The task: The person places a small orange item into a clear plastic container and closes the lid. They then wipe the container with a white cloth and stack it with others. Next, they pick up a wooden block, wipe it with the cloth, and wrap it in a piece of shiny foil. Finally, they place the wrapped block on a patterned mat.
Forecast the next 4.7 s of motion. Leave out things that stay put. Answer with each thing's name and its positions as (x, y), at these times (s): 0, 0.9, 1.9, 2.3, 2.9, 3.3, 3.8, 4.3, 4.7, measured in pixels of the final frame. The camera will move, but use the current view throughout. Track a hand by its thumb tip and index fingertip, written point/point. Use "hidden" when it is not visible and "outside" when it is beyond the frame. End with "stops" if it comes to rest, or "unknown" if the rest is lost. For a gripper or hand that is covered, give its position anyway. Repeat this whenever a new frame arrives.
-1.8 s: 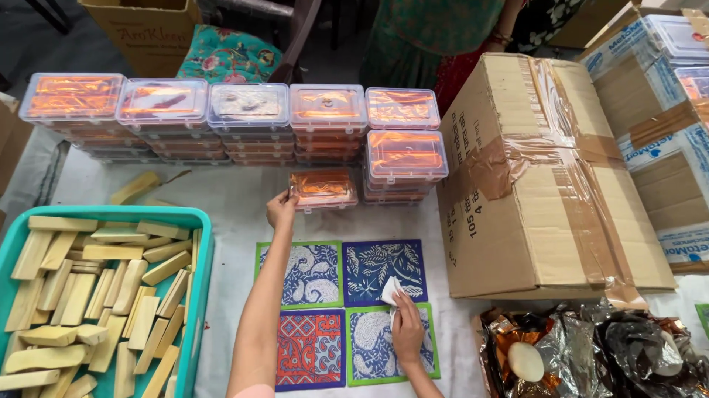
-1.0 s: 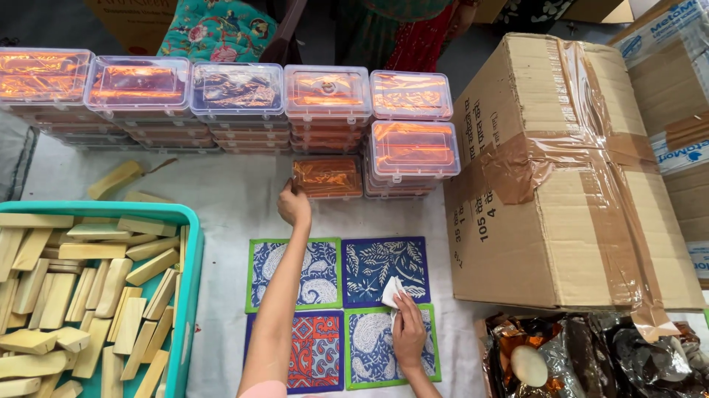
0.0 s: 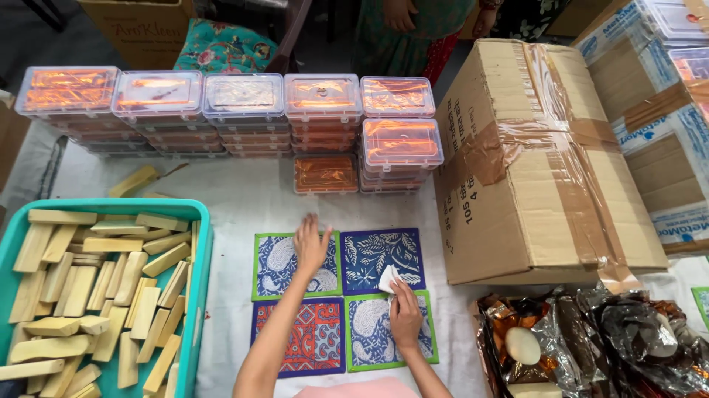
white cloth: (390, 280) (379, 323) (325, 344) (366, 281) (339, 314) (339, 313) (339, 313) (339, 313) (351, 295)
pale wooden block: hidden hidden hidden hidden hidden hidden (166, 236) (159, 245) (288, 285)
pale wooden block: hidden hidden hidden hidden hidden hidden (185, 248) (167, 251) (281, 304)
left hand: (333, 232)/(315, 214) (339, 335)/(342, 319) (316, 344)/(316, 331) (287, 336)/(290, 321) (156, 364)/(162, 356) (164, 269)/(168, 249) (170, 259)/(169, 230) (169, 262)/(145, 254) (294, 303)/(274, 295)
right hand: (397, 296)/(393, 282) (399, 316)/(383, 301) (343, 340)/(342, 327) (369, 311)/(367, 293) (342, 341)/(326, 318) (342, 341)/(328, 319) (340, 340)/(327, 317) (339, 337)/(328, 317) (357, 312)/(358, 296)

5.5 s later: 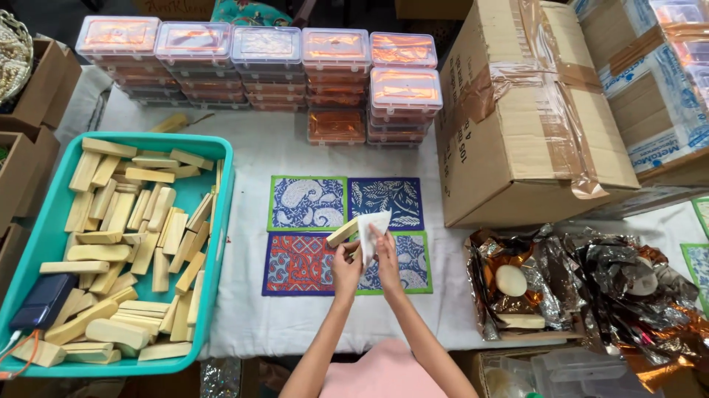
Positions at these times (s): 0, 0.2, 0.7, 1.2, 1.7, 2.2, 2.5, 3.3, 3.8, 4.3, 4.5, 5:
white cloth: (373, 233) (370, 230) (349, 233) (346, 242) (346, 236) (345, 246) (359, 240) (343, 249) (365, 240) (343, 235) (336, 246) (370, 235)
pale wooden block: (361, 250) (367, 252) (352, 235) (333, 234) (351, 239) (333, 229) (348, 244) (343, 225) (357, 246) (345, 224) (326, 223) (356, 245)
left hand: (361, 245)/(359, 242) (370, 253)/(365, 250) (357, 256)/(338, 235) (325, 227)/(326, 215) (355, 256)/(332, 229) (327, 233)/(313, 212) (330, 240)/(330, 225) (348, 256)/(320, 225) (351, 253)/(347, 244) (347, 255)/(323, 230) (339, 253)/(312, 220) (350, 258)/(340, 247)
right hand: (382, 237)/(376, 224) (379, 228)/(392, 209) (361, 224)/(353, 216) (353, 234)/(349, 230) (361, 224)/(354, 216) (351, 235)/(344, 234) (365, 230)/(361, 228) (352, 237)/(347, 229) (375, 232)/(367, 230) (356, 232)/(351, 222) (343, 237)/(339, 230) (377, 228)/(377, 222)

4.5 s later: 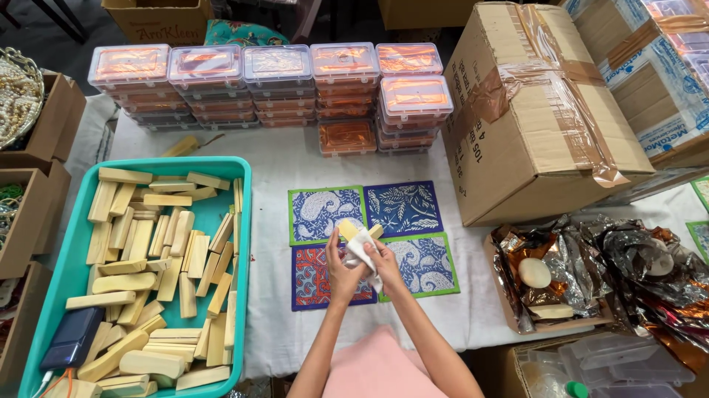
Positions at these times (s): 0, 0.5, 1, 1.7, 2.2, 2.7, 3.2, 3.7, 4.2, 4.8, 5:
white cloth: (361, 253) (392, 239) (384, 237) (375, 254) (387, 242) (388, 240) (378, 251) (396, 248) (390, 236) (376, 251) (376, 254)
pale wooden block: (349, 231) (379, 250) (384, 256) (362, 234) (378, 261) (385, 255) (370, 240) (391, 261) (391, 258) (381, 252) (372, 248)
left hand: (366, 259)/(336, 229) (376, 264)/(364, 253) (374, 263)/(370, 262) (376, 262)/(355, 231) (375, 258)/(371, 264) (384, 264)/(365, 249) (380, 257)/(351, 233) (381, 265)/(383, 259) (393, 275)/(388, 254) (392, 266)/(364, 226) (386, 266)/(362, 225)
right hand: (366, 244)/(361, 237) (397, 231)/(395, 225) (393, 231)/(390, 225) (380, 245)/(372, 240) (399, 234)/(389, 233) (402, 235)/(391, 229) (385, 244)/(377, 240) (405, 239)/(395, 241) (402, 240)/(386, 238) (388, 248)/(380, 244) (385, 251)/(377, 247)

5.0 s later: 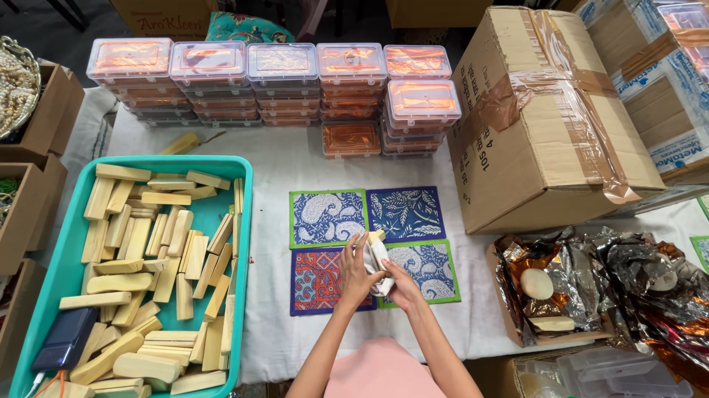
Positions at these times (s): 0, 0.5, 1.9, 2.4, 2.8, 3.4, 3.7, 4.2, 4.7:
white cloth: (377, 262) (395, 237) (372, 252) (384, 251) (395, 242) (376, 250) (400, 249) (370, 254) (377, 255)
pale wooden block: (373, 258) (379, 229) hidden (369, 249) stops
pale wooden block: (378, 235) (361, 247) (370, 244) (374, 264) (395, 274) (362, 248) (391, 265) (368, 248) (368, 263)
left hand: (387, 275)/(364, 233) (350, 258)/(352, 246) (377, 269)/(352, 242) (363, 253)/(360, 242) (391, 281)/(382, 263) (369, 262)/(343, 234) (378, 265)/(375, 255) (381, 274)/(351, 246) (362, 259)/(351, 239)
right hand: (385, 260)/(378, 255) (397, 250)/(400, 238) (382, 251)/(376, 244) (393, 247)/(385, 247) (409, 239)/(402, 233) (382, 252)/(375, 246) (408, 245)/(400, 242) (383, 251)/(374, 244) (386, 253)/(378, 251)

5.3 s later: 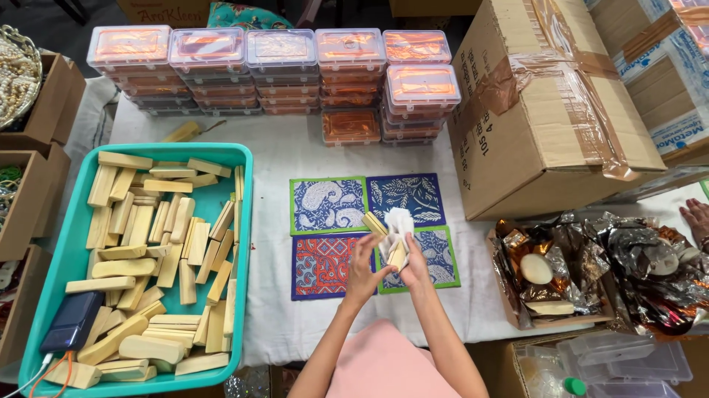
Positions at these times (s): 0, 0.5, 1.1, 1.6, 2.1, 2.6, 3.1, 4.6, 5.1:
white cloth: (398, 231) (377, 245) (405, 232) (373, 246) (401, 234) (383, 220) (389, 234) (386, 231) (376, 243)
pale wooden block: (376, 224) (376, 224) (376, 224) (376, 224) (376, 224) (376, 224) (376, 224) (389, 243) (370, 237)
pale wooden block: (397, 255) (370, 235) (407, 257) (362, 230) (372, 237) (356, 235) (356, 235) (386, 251) (366, 242)
left hand: (397, 268)/(385, 238) (383, 258)/(353, 228) (405, 271)/(401, 254) (384, 265)/(351, 229) (386, 260)/(364, 226) (366, 259)/(349, 235) (366, 259)/(348, 234) (393, 265)/(374, 222) (382, 258)/(361, 217)
right hand: (408, 233)/(396, 228) (386, 244)/(378, 238) (421, 236)/(407, 232) (382, 246)/(374, 240) (408, 236)/(404, 231) (379, 235)/(379, 217) (394, 256)/(392, 236) (401, 228)/(393, 223) (381, 240)/(375, 231)

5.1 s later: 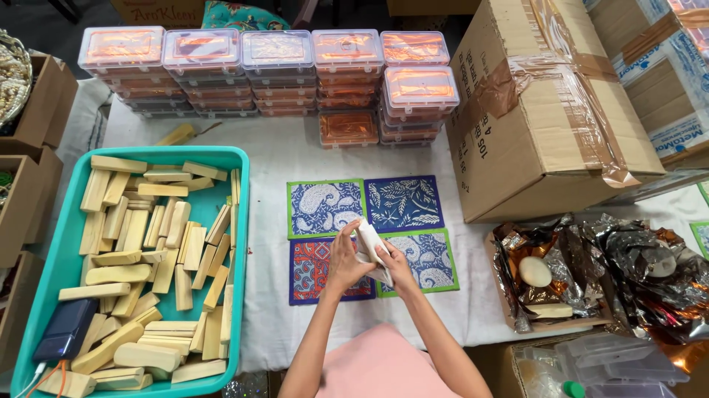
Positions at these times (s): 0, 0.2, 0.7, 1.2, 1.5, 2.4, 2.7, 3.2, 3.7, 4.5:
white cloth: (372, 248) (374, 240) (378, 254) (424, 243) (426, 240) (373, 252) (382, 236) (392, 258) (467, 233) (467, 235)
pale wooden block: (367, 245) (380, 254) (357, 229) (350, 233) (350, 233) (350, 233) (350, 233) (354, 242) (351, 240) (361, 242)
pale wooden block: (362, 248) (374, 255) (351, 233) (394, 267) (378, 239) (362, 232) (384, 256) (360, 236) (355, 236) (392, 223)
left hand: (379, 263)/(357, 222) (385, 272)/(366, 227) (370, 254)/(345, 216) (404, 285)/(384, 240) (397, 260)/(367, 224) (376, 256)/(355, 216) (395, 269)/(380, 228) (374, 256)/(340, 215) (369, 252)/(334, 223) (380, 256)/(357, 216)
right hand: (377, 245)/(371, 236) (380, 238)/(371, 232) (385, 250)/(381, 245) (443, 241)/(426, 231) (440, 243)/(425, 232) (375, 252)/(372, 243) (383, 235)/(377, 229) (399, 254)/(400, 242) (433, 248)/(459, 230) (394, 236)/(400, 217)

